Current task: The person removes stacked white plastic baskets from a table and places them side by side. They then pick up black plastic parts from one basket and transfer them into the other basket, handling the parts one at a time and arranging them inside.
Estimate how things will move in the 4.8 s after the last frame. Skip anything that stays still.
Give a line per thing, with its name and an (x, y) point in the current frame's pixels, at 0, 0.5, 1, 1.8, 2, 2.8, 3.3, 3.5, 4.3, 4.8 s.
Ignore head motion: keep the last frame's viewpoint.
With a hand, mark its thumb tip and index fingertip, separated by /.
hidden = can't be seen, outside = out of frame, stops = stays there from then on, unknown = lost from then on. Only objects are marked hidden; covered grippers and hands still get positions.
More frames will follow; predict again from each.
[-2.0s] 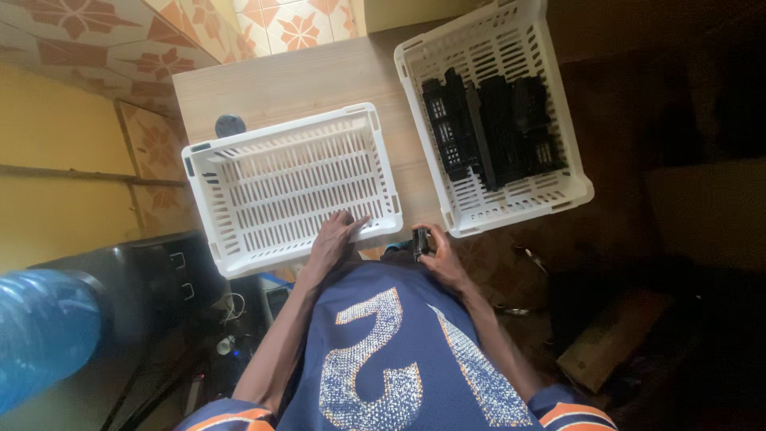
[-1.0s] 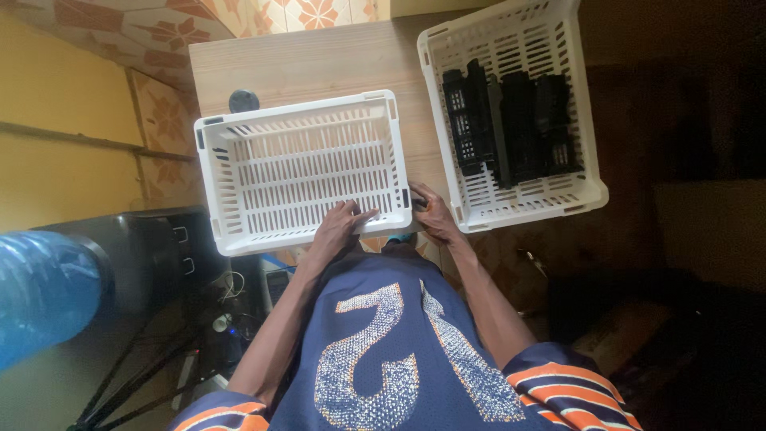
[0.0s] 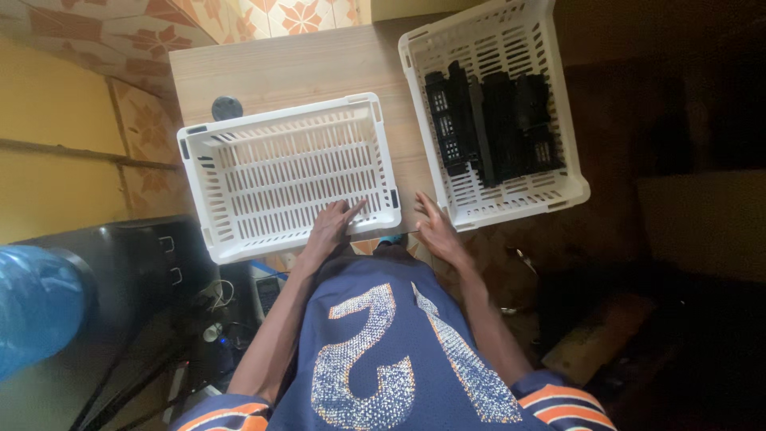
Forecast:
short black plastic corner piece: (531, 101) (529, 103) (526, 84) (350, 153) (337, 156) (326, 128) (348, 48) (353, 62) (361, 83) hidden
left hand: (342, 228)/(362, 200) (359, 240)/(358, 200) (389, 213)/(390, 194) (341, 163)/(332, 143) (338, 179)/(322, 144) (318, 165)/(326, 116) (331, 71)/(348, 33) (338, 82)/(357, 50) (352, 97)/(373, 94) (357, 99)/(379, 99)
right hand: (418, 222)/(417, 189) (513, 136)/(539, 130) (492, 124)/(510, 109) (359, 194)/(357, 177) (359, 177)/(367, 150) (333, 116)/(347, 108) (369, 121)/(384, 103) (373, 120)/(382, 99) (368, 113)/(378, 92) (366, 113)/(377, 90)

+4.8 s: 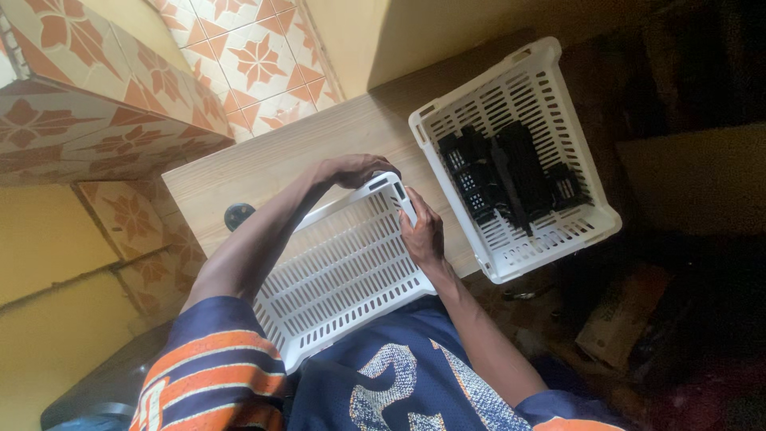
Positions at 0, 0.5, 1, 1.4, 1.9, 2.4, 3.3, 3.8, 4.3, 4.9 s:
short black plastic corner piece: (564, 187) (564, 187) (564, 187) (564, 187) (564, 187) (571, 183) (434, 248) (328, 342) (260, 378) (267, 338)
left hand: (377, 181)/(400, 176) (345, 181)/(370, 159) (235, 293)/(201, 284) (242, 289)/(222, 274) (246, 283)/(227, 270) (270, 311)/(245, 308) (372, 318)/(369, 302) (346, 397)/(313, 375) (253, 417)/(228, 410) (260, 381)/(242, 365)
right hand: (401, 212)/(407, 187) (404, 212)/(411, 185) (402, 211)/(409, 187) (404, 207)/(411, 183) (406, 245)/(420, 215) (578, 213)/(605, 195) (455, 267)/(446, 271) (336, 369)/(329, 352) (287, 413)/(272, 392) (288, 389)/(283, 378)

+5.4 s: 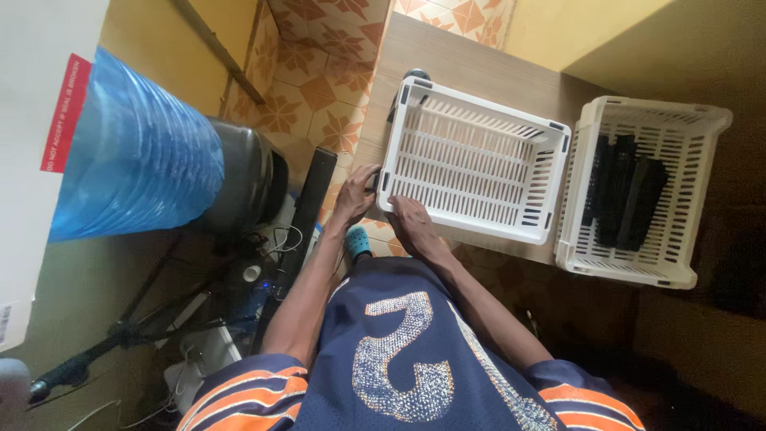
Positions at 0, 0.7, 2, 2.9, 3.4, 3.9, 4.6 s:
empty white plastic basket: (474, 162) (456, 172) stops
long black slotted plastic support: (640, 204) (640, 204) (641, 210) (490, 181) (472, 189) (477, 176) (407, 46)
left hand: (378, 191)/(379, 165) (377, 180)/(378, 161) (462, 225)/(467, 212) (494, 192)/(488, 185) (480, 197)/(479, 197) (495, 201)/(485, 174) (426, 39)/(416, 25)
right hand: (388, 214)/(392, 205) (440, 217)/(455, 198) (636, 244)/(655, 245) (522, 242)/(524, 222) (538, 219)/(538, 209) (516, 199)/(513, 187) (429, 55)/(427, 43)

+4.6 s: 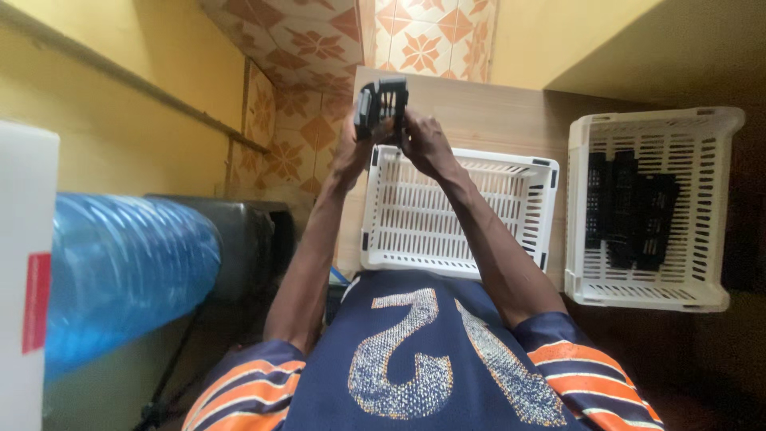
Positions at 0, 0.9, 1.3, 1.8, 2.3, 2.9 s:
left hand: (391, 123)/(382, 105) (382, 123)/(384, 111) (383, 111)/(385, 102) (380, 126)/(381, 112) (376, 121)/(377, 122) (374, 119)/(376, 115)
right hand: (400, 127)/(396, 117) (398, 128)/(399, 106) (404, 126)/(396, 100) (395, 131)/(394, 123) stops

